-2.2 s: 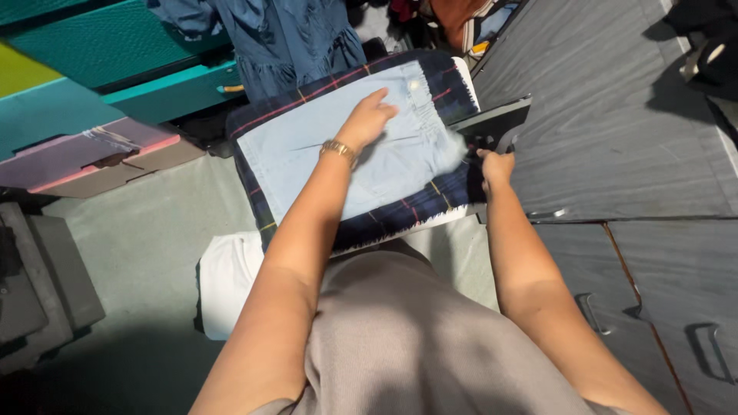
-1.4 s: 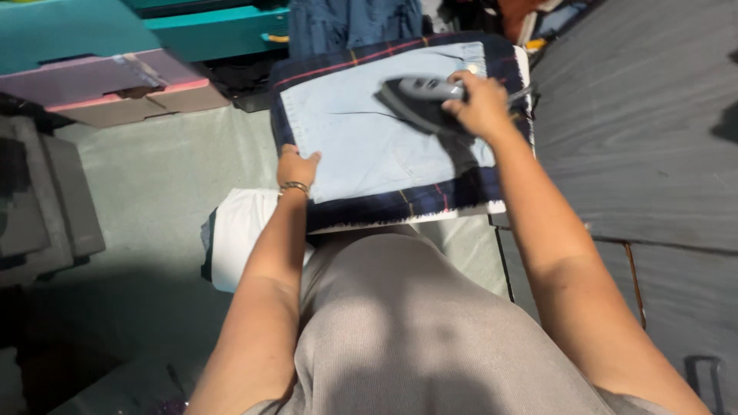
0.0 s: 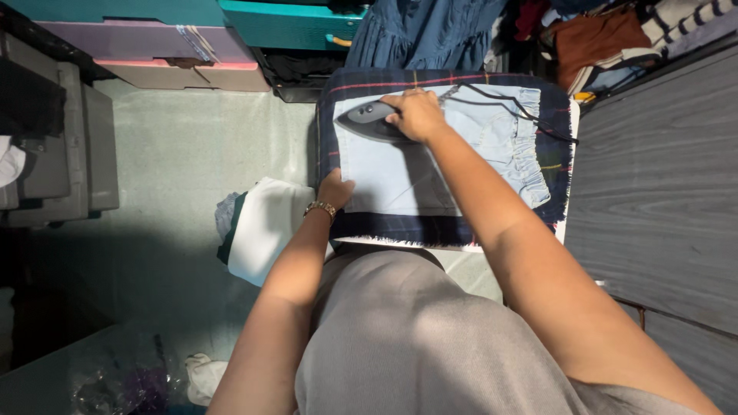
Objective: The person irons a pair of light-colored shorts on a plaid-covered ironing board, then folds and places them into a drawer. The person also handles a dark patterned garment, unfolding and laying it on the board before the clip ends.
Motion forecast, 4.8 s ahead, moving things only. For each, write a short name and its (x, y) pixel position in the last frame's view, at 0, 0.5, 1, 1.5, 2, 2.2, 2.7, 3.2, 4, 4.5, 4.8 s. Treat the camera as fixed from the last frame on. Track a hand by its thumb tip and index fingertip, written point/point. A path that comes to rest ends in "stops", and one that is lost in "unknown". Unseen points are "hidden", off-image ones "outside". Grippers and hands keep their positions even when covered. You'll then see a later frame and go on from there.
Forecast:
light blue denim shorts: (432, 156) (430, 149) (432, 159) (444, 138) (426, 147) (439, 141) (442, 144) (441, 159) (455, 167) (457, 172) (453, 164)
gray and black iron: (378, 120) (482, 117) (456, 138) (425, 175) (445, 165) (417, 166) (408, 199) (489, 215) (556, 206) (582, 200) (574, 210)
left hand: (352, 182)/(344, 177) (352, 183)/(346, 177) (355, 186)/(350, 180) (357, 188)/(352, 178) (353, 185)/(352, 177) (341, 178)/(342, 174) (334, 169)/(334, 172) (367, 174)/(344, 169) (371, 145)/(377, 139) (433, 154)/(428, 114) (474, 170)/(468, 133)
right hand: (390, 120)/(386, 101) (488, 119)/(495, 97) (463, 139)/(470, 117) (430, 175)/(432, 155) (448, 163)/(457, 144) (422, 165)/(427, 145) (414, 192)/(414, 171) (489, 204)/(499, 186) (551, 208)/(561, 194) (541, 212)/(567, 208) (527, 224)/(537, 220)

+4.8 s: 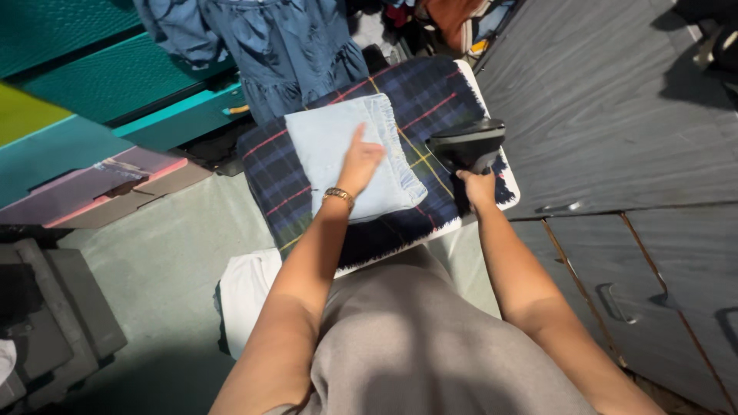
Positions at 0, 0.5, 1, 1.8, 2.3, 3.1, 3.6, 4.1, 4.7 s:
light blue denim shorts: (352, 159) (350, 162) (353, 163) (341, 177) (342, 175) (340, 192) stops
gray and black iron: (468, 144) (450, 121) (446, 139) (428, 151) stops
blue ruffled dress on a hanger: (288, 52) (288, 52) (288, 52) (288, 52) (288, 52) (248, 74) (222, 88) (183, 222) (260, 307)
left hand: (380, 152)/(358, 123) (306, 159)/(312, 164) (329, 164)/(324, 162) (317, 191)/(295, 189) (257, 44)/(239, 31) unknown
right hand: (458, 172)/(465, 164) (448, 151)/(457, 150) (445, 159)/(453, 155) (444, 184)/(449, 184) (405, 200)/(406, 199) (369, 65)/(381, 35) outside (209, 213)/(172, 210) (256, 212)/(251, 210)

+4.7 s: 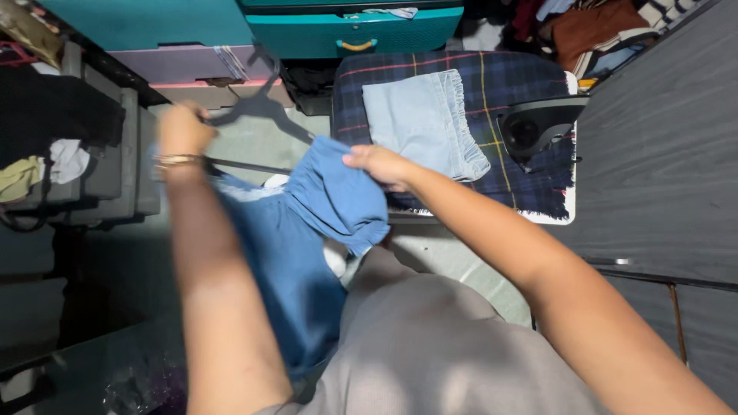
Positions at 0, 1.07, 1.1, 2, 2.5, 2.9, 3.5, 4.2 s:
light blue denim shorts: (422, 124) (406, 138) (407, 136) (494, 21) outside outside outside outside
blue ruffled dress on a hanger: (294, 248) (281, 225) stops
teal drawer with a chipped edge: hidden outside outside outside (329, 1) outside outside outside
left hand: (211, 131)/(202, 113) outside outside (375, 57)/(368, 59) (367, 70)/(363, 69) (368, 67)/(364, 65) (361, 67)/(359, 68) (364, 63)/(358, 63)
right hand: (344, 157)/(338, 156) (431, 142)/(454, 134) (432, 142)/(450, 135) (549, 57)/(546, 21) unknown

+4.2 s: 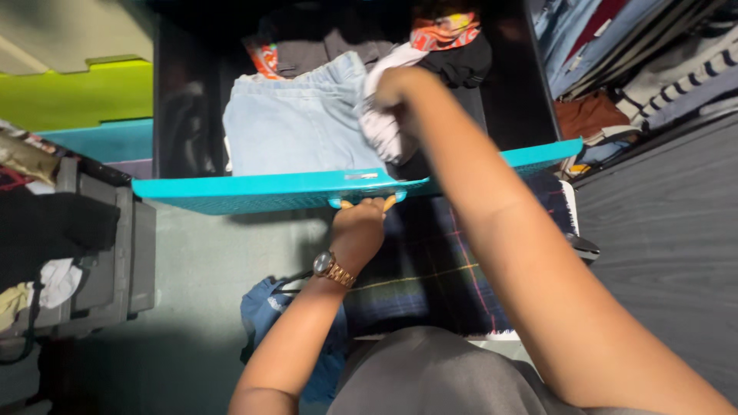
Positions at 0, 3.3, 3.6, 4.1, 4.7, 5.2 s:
teal drawer with a chipped edge: (363, 187) (299, 232) (299, 232) (353, 162) (339, 49) (349, 52)
teal drawer with a yellow handle: (373, 110) (373, 110) (373, 110) (373, 110) (373, 110) (353, 103)
white garment with black print: (386, 113) hidden (402, 94) hidden hidden hidden
black garment: (459, 67) (444, 135) (427, 174) (430, 64) hidden hidden
left hand: (384, 213)/(378, 213) (374, 144)/(415, 111) (348, 144)/(392, 121) (358, 188)/(329, 173) (345, 50)/(318, 43) (364, 141)/(357, 112)

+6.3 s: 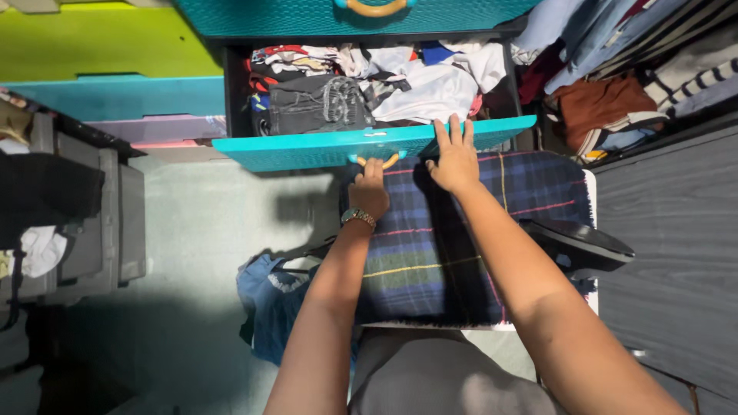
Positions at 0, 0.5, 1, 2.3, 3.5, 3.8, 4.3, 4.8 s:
teal drawer with a yellow handle: (375, 141) (377, 143) (380, 143) (378, 149) (387, 164) stops
dark gray patterned shorts: (317, 104) (317, 104) (329, 105) (221, 206) (400, 212) (481, 237) (438, 248) (460, 278)
left hand: (379, 188)/(379, 163) (356, 141)/(353, 128) (338, 106)/(329, 87) (137, 187)/(134, 157) (332, 167)/(345, 143) (396, 192)/(409, 171) (384, 267)/(376, 246) (450, 254)/(435, 223)
right hand: (429, 167)/(437, 120) (429, 177)/(439, 121) (430, 180)/(441, 121) (385, 129)/(380, 132) (476, 154)/(479, 138) (565, 210)/(568, 191) (444, 317)/(447, 291) (488, 261)/(490, 244)

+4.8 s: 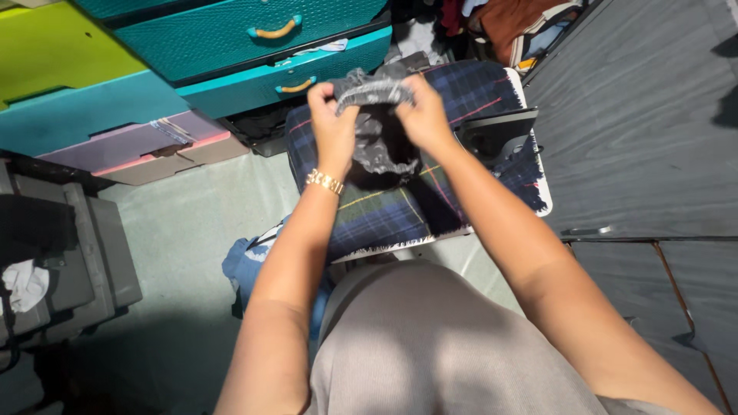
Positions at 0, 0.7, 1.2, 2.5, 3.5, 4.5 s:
dark gray patterned shorts: (378, 124) (405, 140) (404, 145) (395, 124) (417, 131) (386, 117)
left hand: (362, 106)/(341, 84) (375, 132)/(365, 105) (391, 120)/(387, 90) (401, 119)/(381, 57) (414, 107)/(405, 95) (375, 32)/(360, 45)
right hand: (400, 105)/(395, 88) (424, 97)/(414, 89) (413, 120)/(409, 109) (423, 92)/(422, 89) (459, 63)/(461, 61) (424, 108)/(429, 93)

